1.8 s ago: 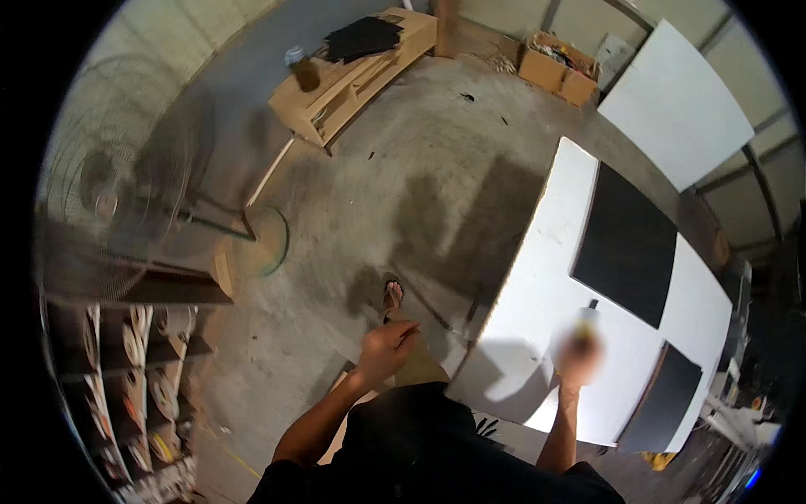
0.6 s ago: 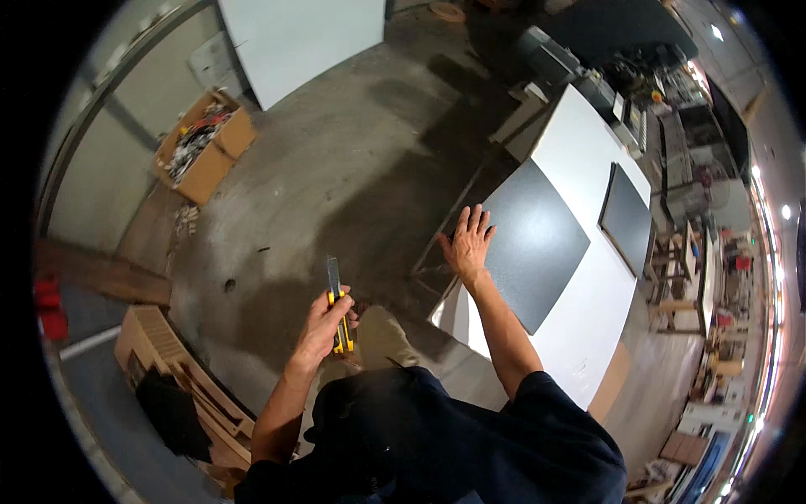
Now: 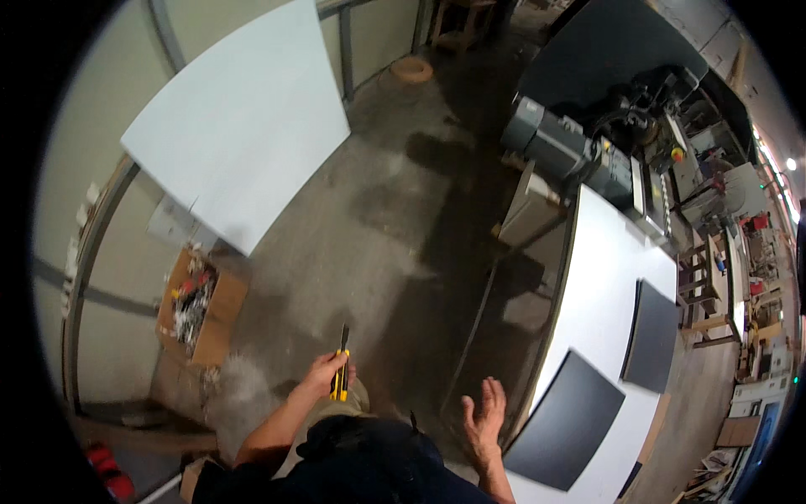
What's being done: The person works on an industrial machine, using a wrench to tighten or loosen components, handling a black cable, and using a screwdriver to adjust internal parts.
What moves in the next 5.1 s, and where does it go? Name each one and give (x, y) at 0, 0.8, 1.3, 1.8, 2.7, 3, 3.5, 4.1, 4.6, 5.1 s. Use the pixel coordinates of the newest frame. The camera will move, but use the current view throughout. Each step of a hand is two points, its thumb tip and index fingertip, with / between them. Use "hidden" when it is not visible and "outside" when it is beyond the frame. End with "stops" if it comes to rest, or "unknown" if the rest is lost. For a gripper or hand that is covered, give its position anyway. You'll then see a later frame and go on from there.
yellow and black utility knife: (341, 372) (433, 78) (425, 69) (499, 23) (526, 5) (535, 4) (547, 4) (560, 13) (568, 13) (584, 23)
left hand: (345, 357)/(349, 359) (433, 77)/(435, 81) (428, 67)/(427, 71) (498, 21)/(496, 25) (525, 3)/(524, 4) (533, 4)/(533, 5) (545, 5)/(545, 6) (559, 12)/(558, 13) (566, 12)/(569, 13) (582, 22)/(586, 24)
right hand: (468, 400)/(487, 383) (470, 104)/(475, 108) (497, 30)/(500, 33) (521, 34)/(521, 39) (532, 7)/(530, 8) (540, 4)/(540, 5) (552, 5)/(552, 6) (583, 24)/(585, 26) (595, 37)/(599, 38) (593, 37)/(595, 38)

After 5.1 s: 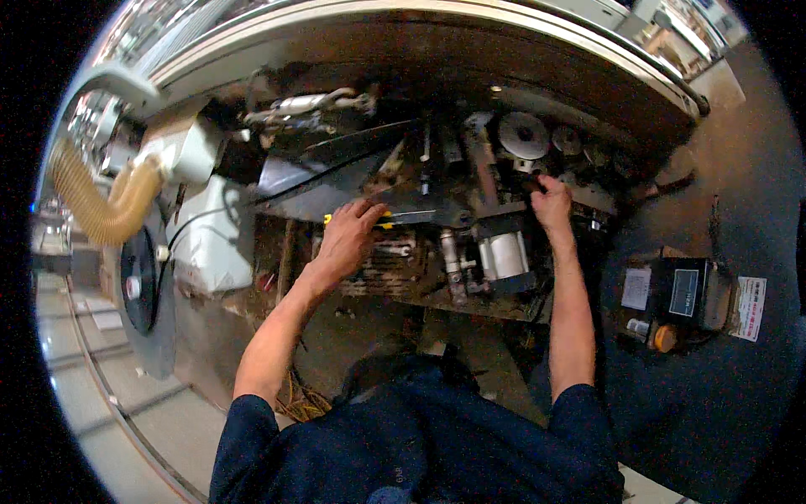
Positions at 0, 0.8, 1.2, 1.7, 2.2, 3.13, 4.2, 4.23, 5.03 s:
yellow and black utility knife: (375, 219) (385, 198) (385, 198) (385, 198) (385, 198) (385, 198) (383, 207) (382, 208) (495, 138)
long black edge-banding strip: (258, 202) (255, 206) (254, 201) (226, 248) (237, 258) (242, 200) (260, 220) stops
small whitish scrap: hidden (549, 266) (502, 323) (347, 285) (347, 285) (347, 285) hidden hidden hidden
left hand: (369, 237)/(384, 206) (330, 182)/(323, 173) (312, 184)/(307, 184) (208, 251)/(208, 251) (222, 263)/(220, 269) (273, 252)/(277, 235) (353, 212)/(368, 189) (353, 213)/(367, 190) (455, 142)/(487, 121)
right hand: (534, 188)/(538, 177) (549, 272)/(552, 270) (499, 329)/(503, 326) (308, 233)/(315, 238) (276, 213)/(270, 218) (387, 300)/(386, 291) (501, 326)/(493, 313) (512, 320)/(504, 307) (510, 219)/(515, 197)

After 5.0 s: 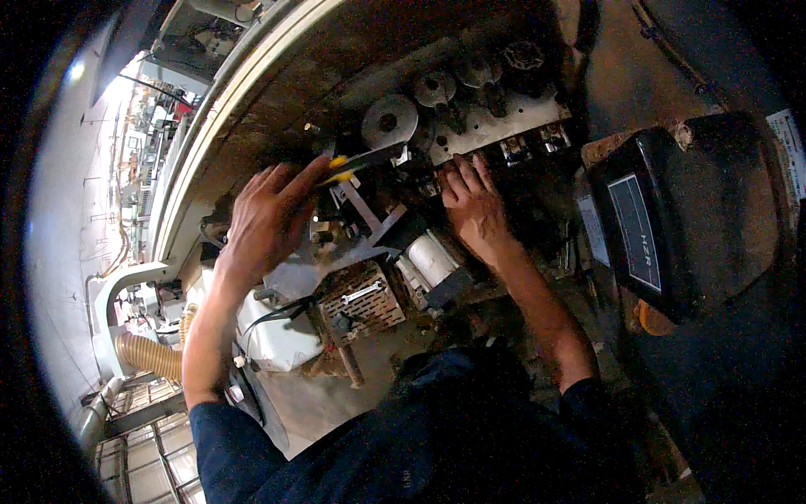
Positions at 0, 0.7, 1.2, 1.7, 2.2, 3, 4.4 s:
yellow and black utility knife: (335, 171) hidden hidden hidden hidden hidden (327, 214)
left hand: (303, 208)/(316, 165) (381, 144)/(389, 132) (385, 150)/(386, 141) (383, 154)/(388, 140) (380, 158)/(388, 139) (382, 154)/(388, 139) (304, 237)/(321, 201)
right hand: (451, 203)/(443, 178) (416, 196)/(421, 162) (415, 192)/(417, 158) (419, 192)/(417, 166) (418, 192)/(418, 162) (416, 195)/(418, 164) (473, 183)/(465, 168)

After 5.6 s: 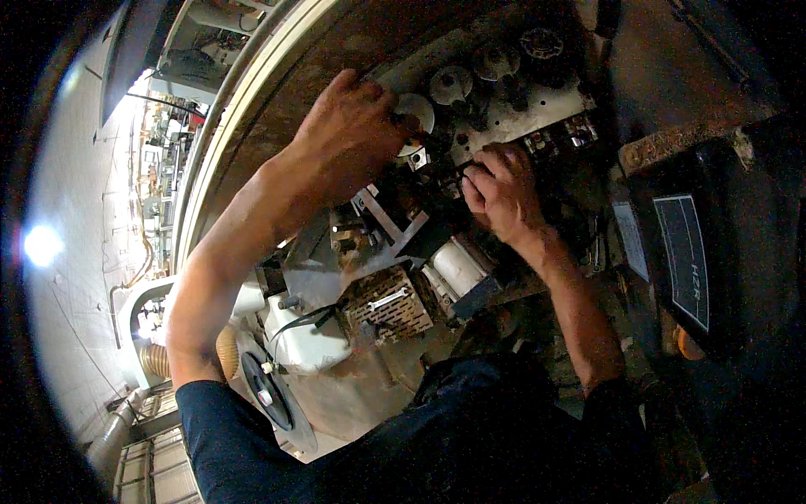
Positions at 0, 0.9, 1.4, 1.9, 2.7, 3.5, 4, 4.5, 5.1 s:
yellow and black utility knife: (401, 126) hidden hidden hidden hidden hidden (417, 147) (428, 246) (359, 122)
left hand: (379, 142)/(399, 124) (401, 157)/(399, 146) (399, 166)/(394, 151) (407, 156)/(404, 147) (406, 163)/(405, 146) (406, 171)/(404, 153) (407, 180)/(407, 148) (401, 271)/(423, 223) (324, 149)/(347, 103)
right hand: (468, 181)/(470, 171) (416, 211)/(434, 151) (417, 210)/(433, 152) (417, 212)/(432, 153) (418, 212)/(435, 154) (424, 206)/(438, 146) (429, 203)/(440, 145) (480, 227)/(475, 223) (464, 188)/(463, 158)

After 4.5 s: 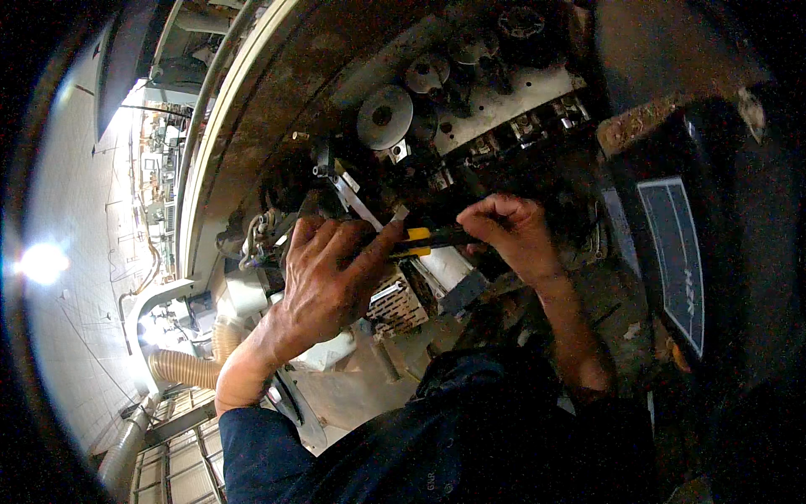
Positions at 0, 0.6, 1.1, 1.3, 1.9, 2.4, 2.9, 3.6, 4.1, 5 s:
yellow and black utility knife: (409, 242) (330, 121) (356, 126) (370, 120) (358, 196) (362, 231) (402, 309) (541, 283) (483, 138) (482, 116)
left hand: (382, 269)/(398, 220) (298, 151)/(316, 103) (316, 139)/(343, 104) (338, 130)/(366, 100) (335, 226)/(335, 187) (344, 262)/(341, 227) (401, 347)/(394, 306) (558, 320)/(529, 274) (507, 152)/(479, 145) (507, 131)/(480, 129)
right hand: (465, 219)/(461, 215) (450, 179)/(448, 148) (429, 175)/(434, 167) (442, 179)/(446, 165) (488, 102)/(487, 96) (488, 106)/(488, 101) (498, 104)/(493, 85) (287, 39)/(282, 10) (472, 46)/(424, 49) (476, 42)/(433, 45)

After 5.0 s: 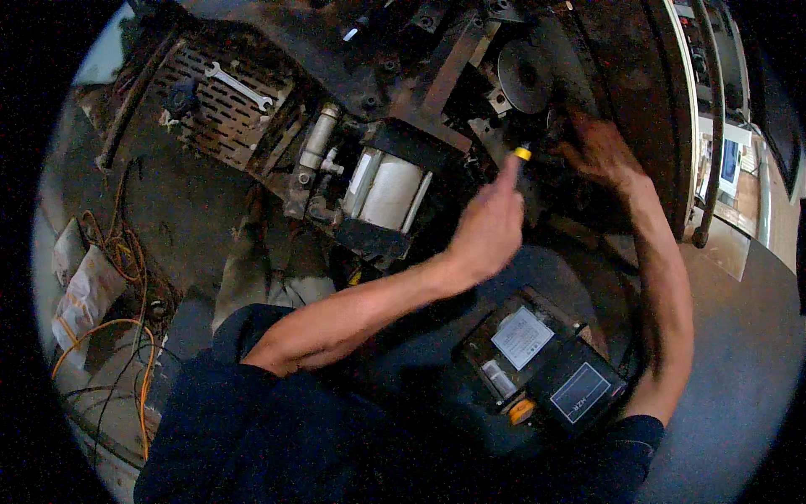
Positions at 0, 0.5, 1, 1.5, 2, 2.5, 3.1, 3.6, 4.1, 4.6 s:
yellow and black utility knife: (518, 168) (530, 175) (525, 176) (511, 164) (501, 161) (506, 163) (311, 265) (133, 76) (159, 50) (139, 38)
left hand: (512, 197)/(498, 158) (516, 200)/(501, 160) (519, 199)/(504, 158) (515, 191)/(505, 152) (511, 191)/(500, 152) (504, 193)/(492, 156) (310, 297)/(294, 221) (124, 101)/(119, 87) (146, 67)/(144, 56) (133, 54)/(136, 43)
right hand: (565, 148)/(564, 105) (568, 151)/(568, 109) (569, 149)/(570, 105) (570, 150)/(565, 104) (571, 146)/(568, 102) (573, 147)/(567, 99) (573, 89)/(581, 71) (566, 83)/(570, 91) (551, 92)/(549, 103) (543, 74)/(543, 89)

